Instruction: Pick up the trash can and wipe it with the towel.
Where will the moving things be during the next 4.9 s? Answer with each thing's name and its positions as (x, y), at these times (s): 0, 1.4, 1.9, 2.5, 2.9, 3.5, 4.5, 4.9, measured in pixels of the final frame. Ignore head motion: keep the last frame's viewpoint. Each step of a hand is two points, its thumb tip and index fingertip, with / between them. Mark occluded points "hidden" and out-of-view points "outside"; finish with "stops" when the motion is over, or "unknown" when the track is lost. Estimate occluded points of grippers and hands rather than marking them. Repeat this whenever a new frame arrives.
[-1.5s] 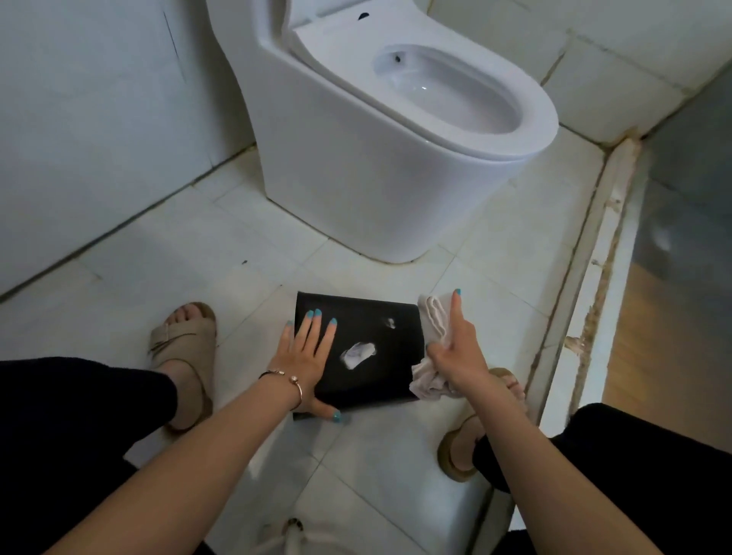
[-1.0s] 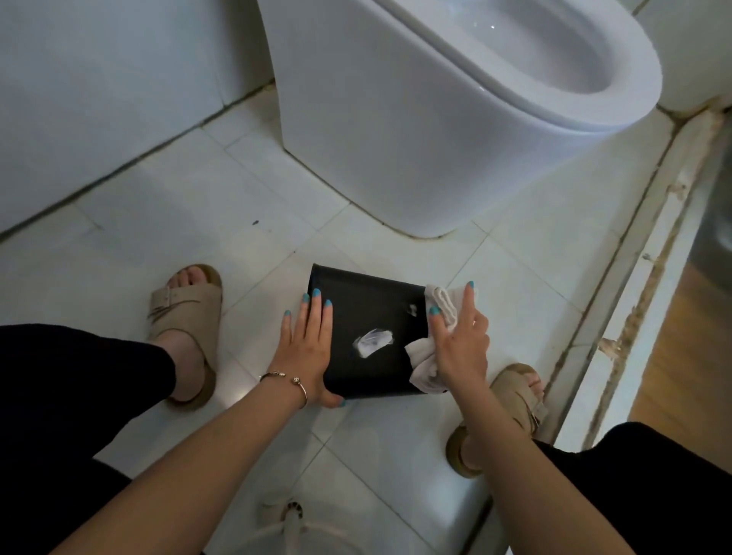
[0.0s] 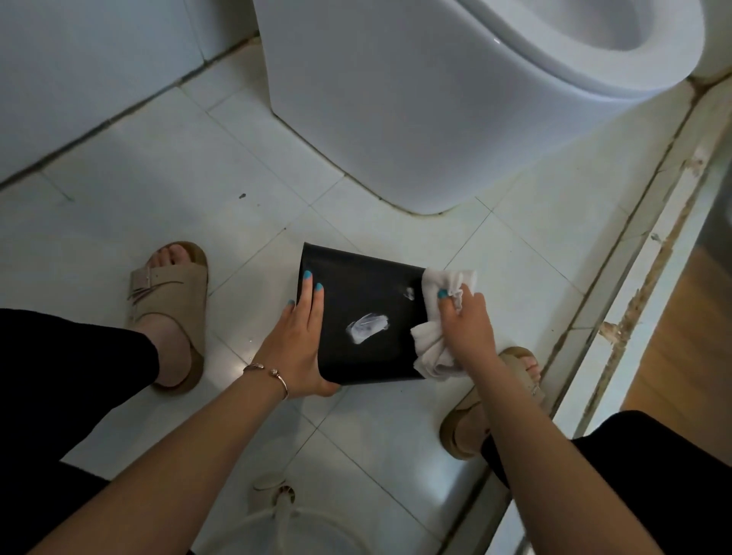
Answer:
small white towel: (440, 323) (427, 328) (450, 323) (407, 334) (403, 336) (371, 344) (346, 346) (417, 348)
left hand: (350, 384)/(320, 282) (352, 384)/(324, 281) (348, 383)/(324, 280) (345, 386)/(321, 286) (345, 384)/(321, 286) (347, 384)/(320, 284) (335, 364)/(318, 282) (342, 381)/(319, 281)
right hand: (445, 293)/(448, 298) (431, 299)/(435, 296) (454, 292)/(457, 295) (411, 308)/(421, 309) (411, 310)/(419, 314) (368, 319)/(381, 311) (337, 328)/(350, 304) (421, 328)/(428, 324)

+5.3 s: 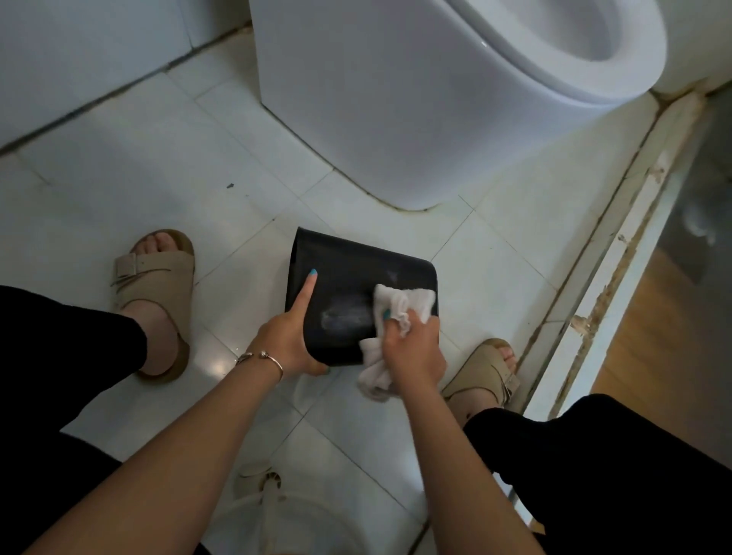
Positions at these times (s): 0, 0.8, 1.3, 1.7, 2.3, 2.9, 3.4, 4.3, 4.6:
black plastic trash can: (361, 300) (361, 303) (361, 296) (360, 295) (360, 295) (356, 288) (355, 289) (351, 277) (355, 275)
small white towel: (393, 335) (341, 341) (399, 339) (369, 326) (361, 312) (355, 291) (336, 281) (394, 255) (403, 255)
left hand: (330, 370)/(311, 270) (329, 363)/(309, 272) (333, 359)/(321, 340) (331, 357)/(320, 349) (328, 356)/(322, 348) (331, 351)/(323, 344) (331, 353)/(324, 344) (330, 337)/(322, 325) (332, 332)/(293, 258)
right hand: (397, 313)/(402, 316) (334, 327)/(343, 302) (393, 312)/(405, 315) (364, 310)/(375, 299) (353, 294)/(361, 290) (345, 272)/(354, 266) (320, 266)/(331, 250) (382, 222)/(400, 235) (394, 221)/(405, 235)

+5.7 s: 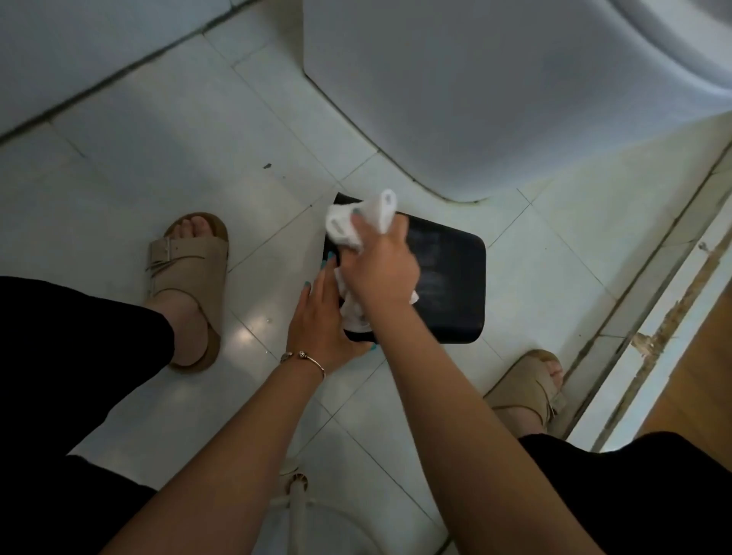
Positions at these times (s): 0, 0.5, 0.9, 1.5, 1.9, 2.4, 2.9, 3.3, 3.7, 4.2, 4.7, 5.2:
small white towel: (363, 252) (444, 267) (400, 257) (434, 263) (437, 261) (380, 247) (412, 254) (460, 265) (401, 252) (480, 268) (397, 235) (375, 246)
left hand: (378, 339)/(342, 254) (380, 338)/(337, 251) (385, 331)/(336, 251) (377, 338)/(335, 252) (378, 339)/(339, 250) (383, 329)/(338, 247) (377, 327)/(336, 249) (377, 333)/(340, 247) (373, 320)/(336, 250) (381, 334)/(341, 247) (374, 325)/(339, 246) (366, 311)/(340, 249)
right hand: (347, 247)/(358, 215) (432, 248)/(458, 244) (378, 268)/(409, 239) (408, 277)/(439, 247) (427, 282)/(448, 247) (369, 279)/(387, 238) (391, 277)/(421, 246) (446, 285)/(470, 255) (382, 272)/(412, 244) (461, 280)/(493, 260) (388, 255)/(406, 221) (366, 279)/(385, 244)

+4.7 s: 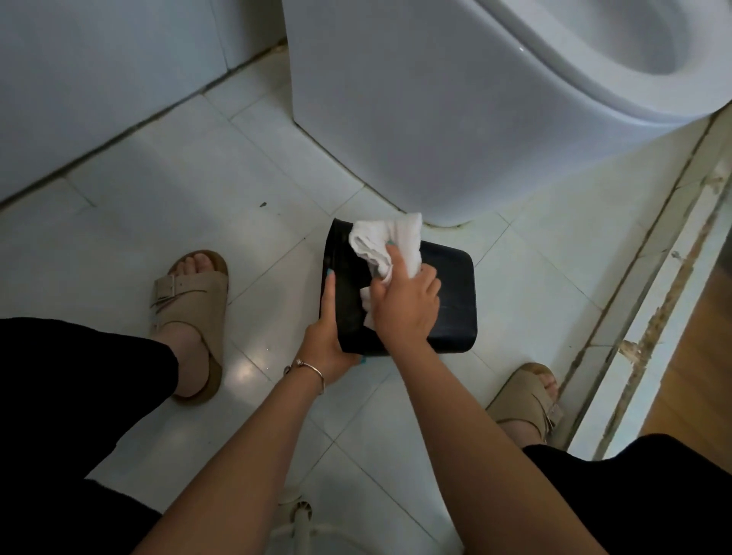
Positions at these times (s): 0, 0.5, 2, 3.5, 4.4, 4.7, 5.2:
small white towel: (384, 260) (365, 271) (443, 277) (451, 276) (453, 284) (414, 271) (460, 274)
left hand: (368, 345)/(332, 272) (360, 333)/(333, 275) (371, 347)/(334, 267) (374, 347)/(336, 267) (369, 343)/(335, 265) stops
right hand: (378, 278)/(393, 247) (358, 302)/(374, 268) (464, 268)/(446, 240) (428, 257)/(450, 248) (436, 296)/(462, 264) (384, 288)/(414, 254) (434, 285)/(464, 257)

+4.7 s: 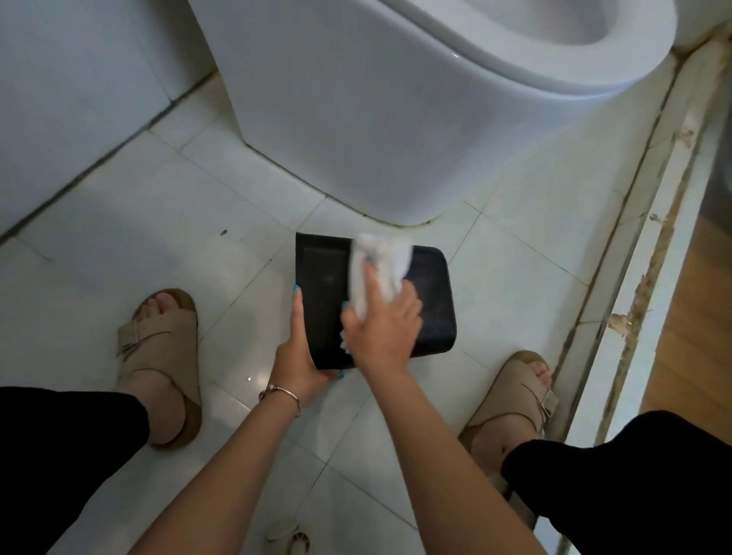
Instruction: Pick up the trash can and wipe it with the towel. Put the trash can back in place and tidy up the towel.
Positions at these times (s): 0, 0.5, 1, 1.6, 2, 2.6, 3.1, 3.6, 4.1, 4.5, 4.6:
black plastic trash can: (372, 301) (369, 297) (370, 297) (375, 305) (375, 304) (375, 303) (356, 295) (352, 309) (338, 254) (336, 259) (337, 263)
small white towel: (376, 280) (426, 276) (439, 278) (466, 293) (455, 267) (443, 294) (468, 287) (492, 315) (475, 314) (447, 310) (445, 311)
left hand: (343, 362)/(295, 289) (344, 359)/(293, 286) (345, 359)/(293, 286) (341, 363)/(297, 277) (338, 362)/(296, 279) (340, 355)/(301, 272) (323, 350)/(322, 253) (278, 314)/(317, 282) (238, 272)/(301, 257) (320, 341)/(344, 268) (340, 351)/(346, 264)
right hand: (348, 302)/(374, 262) (401, 291)/(428, 257) (421, 294)/(439, 259) (455, 301)/(469, 270) (455, 272)/(465, 241) (432, 305)/(442, 269) (474, 287)/(510, 247) (496, 317)/(549, 274) (484, 316)/(524, 268) (440, 318)/(448, 276) (435, 318)/(442, 276)

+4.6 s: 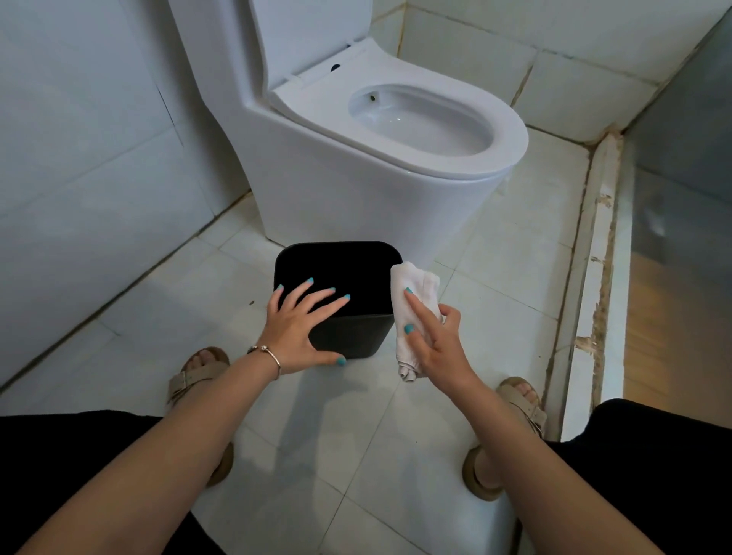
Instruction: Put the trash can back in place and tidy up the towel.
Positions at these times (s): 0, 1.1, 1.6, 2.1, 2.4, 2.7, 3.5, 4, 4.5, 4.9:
black plastic trash can: (339, 298) (333, 262) (332, 255) (325, 265) stops
small white towel: (414, 317) (375, 286) (355, 282) (377, 281) (387, 261) (404, 260) (438, 181) (411, 101) outside outside
left hand: (345, 358)/(345, 297) (319, 303)/(321, 235) (303, 284)/(306, 210) (319, 272)/(321, 184) (354, 261)/(366, 143) (379, 246)/(388, 142) (488, 137)/(437, 87) (436, 50)/(373, 44) outside outside
right hand: (409, 325)/(407, 292) (359, 303)/(363, 267) (338, 297)/(345, 261) (367, 290)/(380, 249) (373, 271)/(417, 200) (383, 274)/(464, 164) (443, 209)/(481, 138) (430, 96)/outside outside outside

